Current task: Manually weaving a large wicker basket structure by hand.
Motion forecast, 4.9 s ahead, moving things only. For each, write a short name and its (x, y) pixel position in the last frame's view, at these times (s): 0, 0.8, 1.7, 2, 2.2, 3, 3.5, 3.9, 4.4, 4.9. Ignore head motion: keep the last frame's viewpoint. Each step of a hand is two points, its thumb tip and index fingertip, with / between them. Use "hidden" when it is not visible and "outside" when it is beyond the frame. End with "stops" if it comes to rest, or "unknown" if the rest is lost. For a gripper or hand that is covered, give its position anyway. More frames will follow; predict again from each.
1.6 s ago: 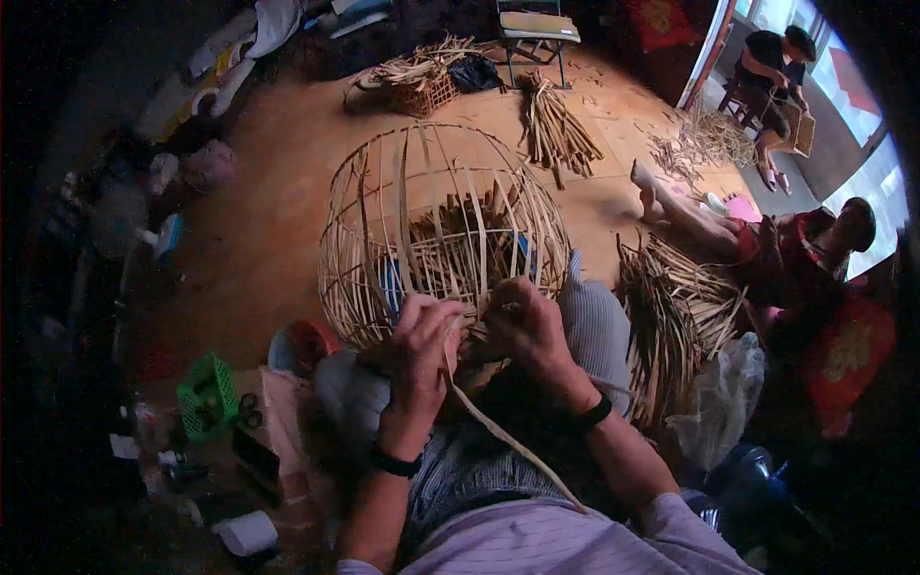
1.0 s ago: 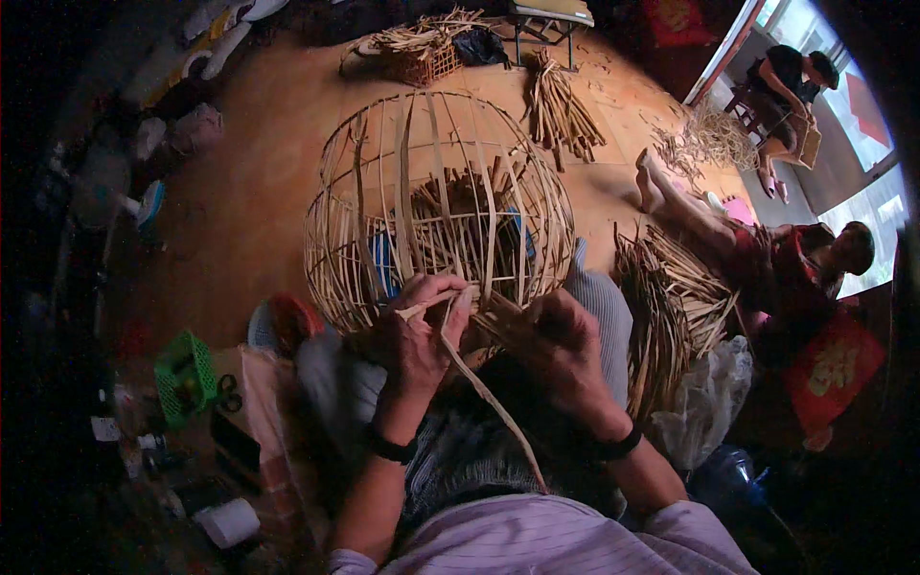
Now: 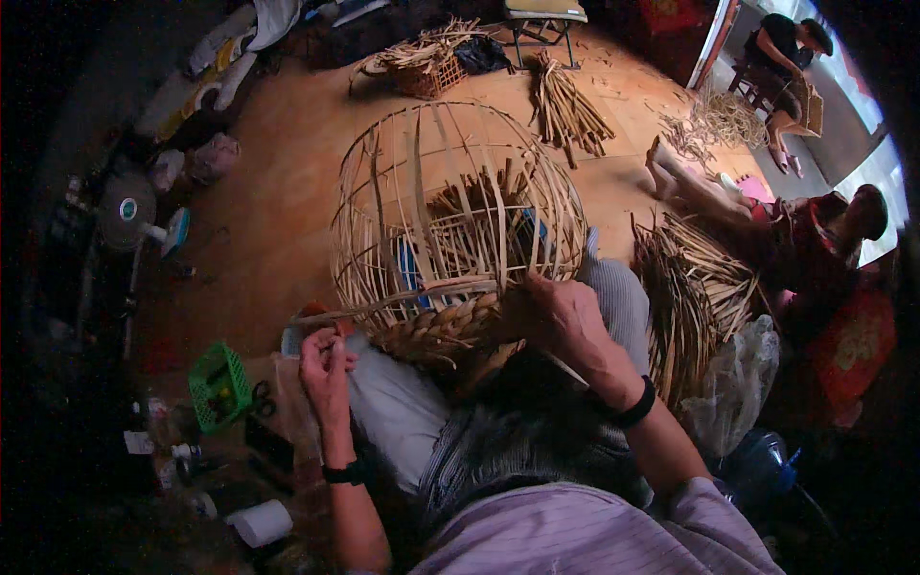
large round wicker basket frame: (457, 233) (452, 231) (466, 226) (464, 223) (465, 219) (452, 226) (440, 231) (438, 232) (440, 229) (455, 222)
flat dried weaving strand: (395, 299) (412, 310) (576, 301) (589, 300) (564, 299) (557, 304) (535, 296) (555, 311) (543, 306) (550, 314)
left hand: (338, 340)/(332, 332) (338, 340)/(333, 331) (496, 298)/(504, 276) (496, 294)/(502, 279) (467, 299)/(474, 284) (430, 329)/(443, 289) (458, 326)/(458, 292) (456, 320)/(457, 293) (448, 304)/(445, 293) (452, 310)/(435, 295)
right hand: (520, 303)/(530, 295) (539, 292)/(537, 278) (576, 267)/(579, 257) (541, 256)/(546, 250) (529, 269)/(537, 248) (525, 373)/(515, 341) (614, 301)/(589, 311) (484, 315)/(486, 288) (511, 190)/(508, 193) (482, 240)/(488, 238)

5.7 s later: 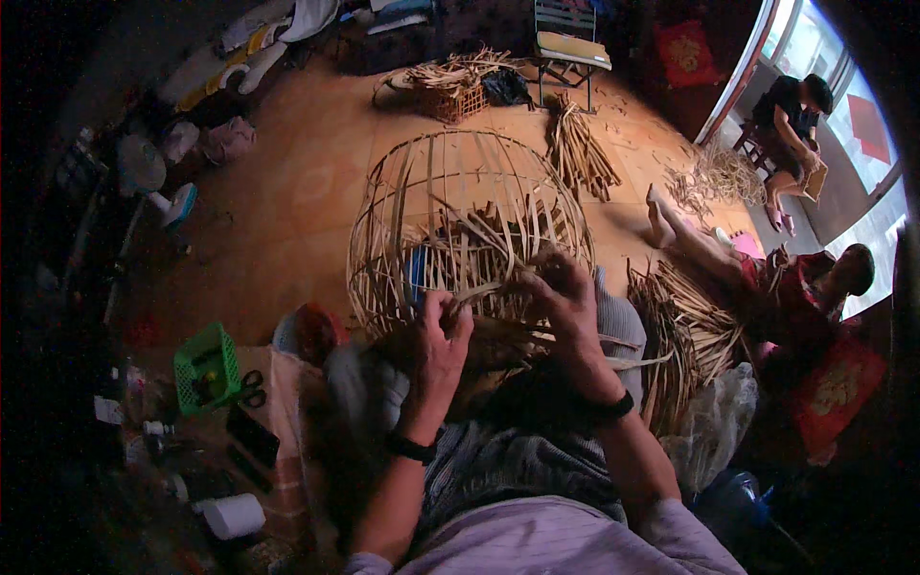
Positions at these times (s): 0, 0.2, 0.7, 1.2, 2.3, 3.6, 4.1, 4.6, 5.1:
flat dried weaving strand: (561, 352) (550, 360) (551, 377) (516, 395) (534, 415) (499, 338) (578, 323) (570, 320) (588, 358)
left hand: (467, 308)/(452, 301) (470, 308)/(452, 302) (448, 314)/(440, 308) (405, 305)/(400, 298) (389, 302)/(385, 292) (462, 323)/(456, 308) (464, 321)/(452, 286) (456, 316)/(456, 283) (456, 313)/(455, 293)
right hand: (529, 276)/(534, 260) (548, 337)/(550, 325) (579, 262)/(579, 283) (591, 363)/(569, 360) (612, 437)/(618, 438) (517, 310)/(525, 300) (483, 306)/(484, 291) (493, 314)/(482, 296) (489, 308)/(481, 278)

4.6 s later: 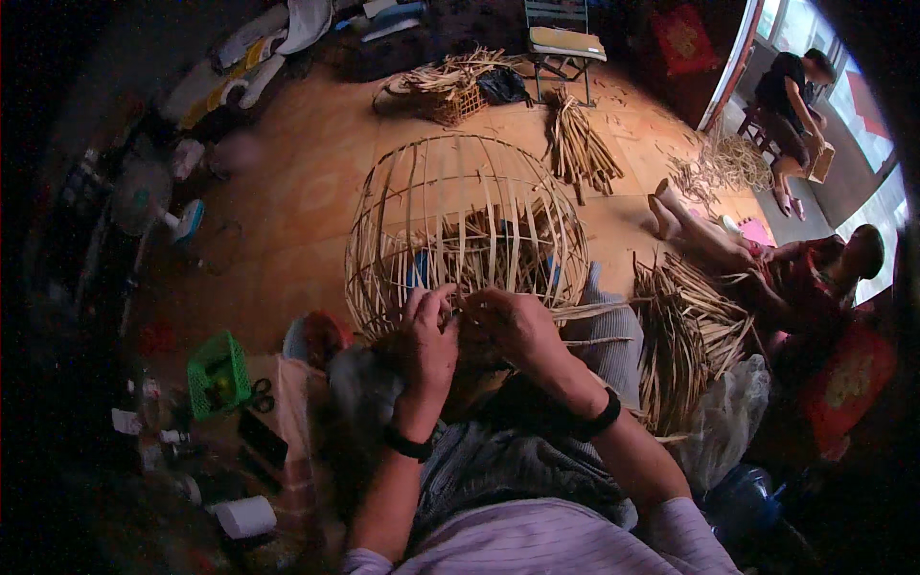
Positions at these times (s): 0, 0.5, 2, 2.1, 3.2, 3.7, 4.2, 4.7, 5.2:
flat dried weaving strand: (568, 319) (586, 358) (532, 383) (523, 378) (507, 334) (530, 263) (530, 234) (490, 197) (417, 223)
left hand: (453, 318)/(450, 286) (453, 315)/(451, 296) (460, 321)/(474, 296) (461, 321)/(476, 298) (462, 337)/(476, 313) (469, 323)/(464, 306) (469, 321)/(467, 310) stops
right hand: (489, 316)/(478, 298) (485, 310)/(476, 280) (549, 336)/(552, 311) (540, 349)/(543, 321) (541, 339)/(505, 349) (565, 336)/(551, 327) (516, 238)/(509, 240) (496, 259)/(489, 251) (493, 262)/(492, 250)

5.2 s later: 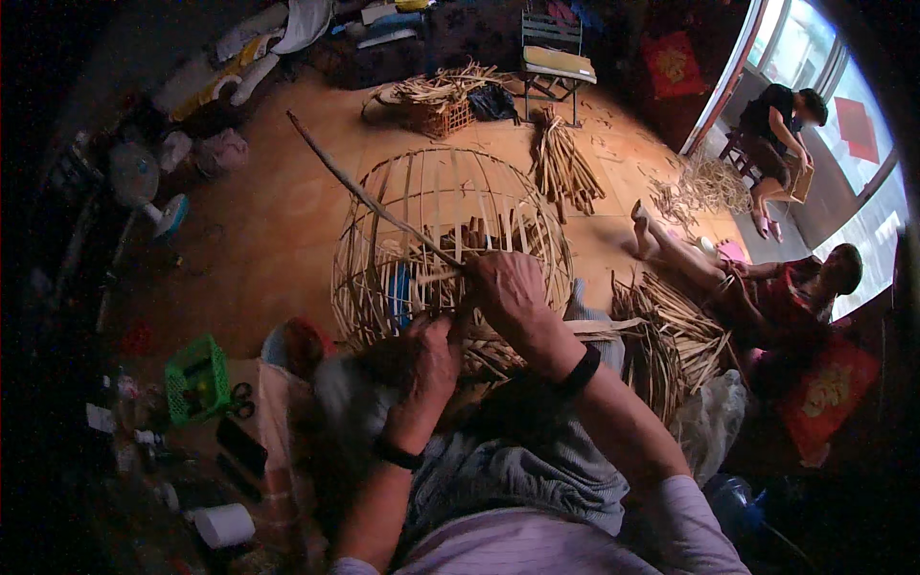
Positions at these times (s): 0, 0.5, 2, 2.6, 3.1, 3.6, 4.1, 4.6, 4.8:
flat dried weaving strand: (410, 233) (456, 246) (491, 256) (468, 283) (490, 293) (461, 291) (508, 319) (561, 338) (562, 336)
left hand: (456, 329)/(454, 325) (462, 319)/(454, 322) (456, 326)/(457, 316) (449, 335)/(459, 319) (471, 339)/(479, 325) stops
right hand: (482, 275)/(481, 263) (498, 284)/(500, 269) (537, 264)/(534, 251) (503, 362)/(501, 356) (561, 310)/(544, 318) (512, 365)/(500, 376) (560, 364)/(540, 362) (601, 397)/(599, 391) (517, 390)/(522, 358)

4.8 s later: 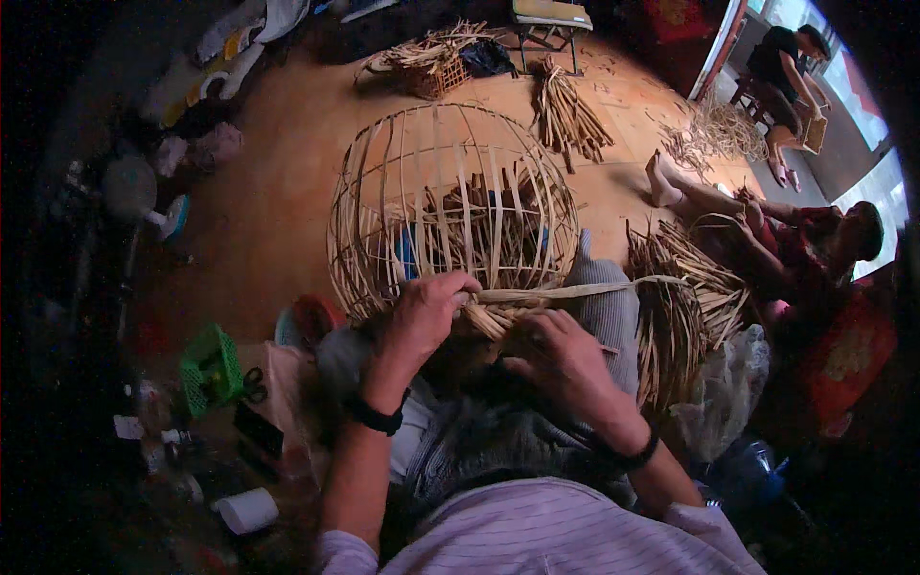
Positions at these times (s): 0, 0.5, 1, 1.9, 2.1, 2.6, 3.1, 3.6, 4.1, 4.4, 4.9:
flat dried weaving strand: (568, 292) (569, 294) (573, 294) (607, 299) (603, 288) (614, 275) (596, 305) (602, 340) (599, 360) (602, 363) (623, 367)
left hand: (462, 297)/(472, 285) (459, 318)/(479, 293) (481, 308)/(474, 290) (462, 323)/(478, 282) (467, 332)/(472, 296) (474, 320)/(480, 294) (470, 313)/(468, 278) (473, 289)/(469, 276) (483, 289)/(475, 287) stops
right hand: (523, 353)/(526, 318) (522, 369)/(521, 349) (705, 268)/(666, 250) (505, 280)/(503, 256) (500, 279)/(494, 269) (506, 285)/(494, 274) (491, 297)/(484, 276) (489, 298)/(481, 278) (508, 314)/(505, 277) (504, 309)/(501, 283) (504, 306)/(506, 289)

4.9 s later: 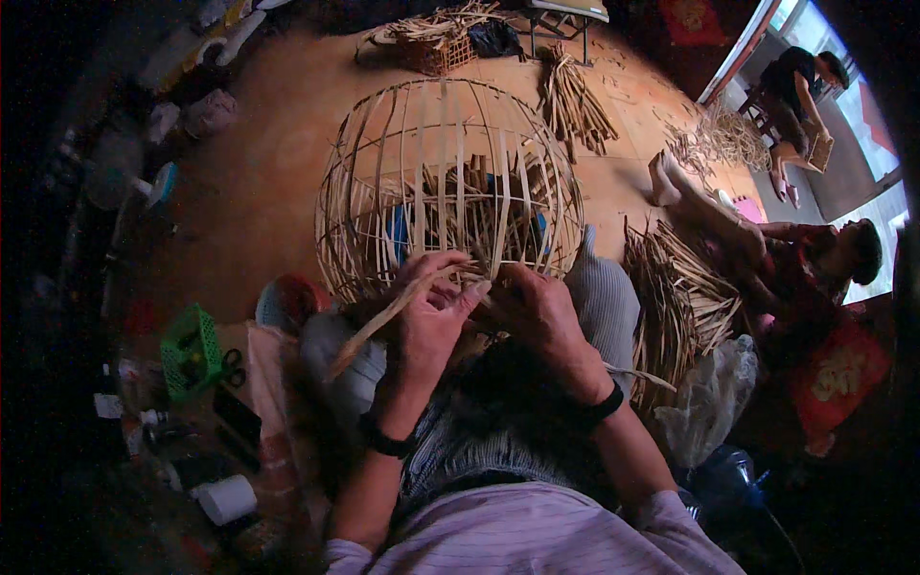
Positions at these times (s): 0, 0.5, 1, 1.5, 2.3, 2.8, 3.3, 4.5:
flat dried weaving strand: (618, 371) (524, 326) (547, 347) (547, 347) (568, 359) (521, 326) (497, 316) hidden
left hand: (480, 284)/(464, 261) (468, 280)/(454, 257) (313, 321)/(300, 303) (348, 336)/(341, 319) (499, 282)/(486, 279) (498, 276)/(484, 279) (456, 254)/(442, 264) (401, 267)/(406, 259)
right hand: (500, 299)/(503, 281) (557, 283)/(556, 282) (567, 279)/(579, 263) (624, 287)/(615, 284) (653, 331)/(634, 349) (549, 256)/(553, 257) (514, 220)/(520, 224) (495, 265)/(471, 227)

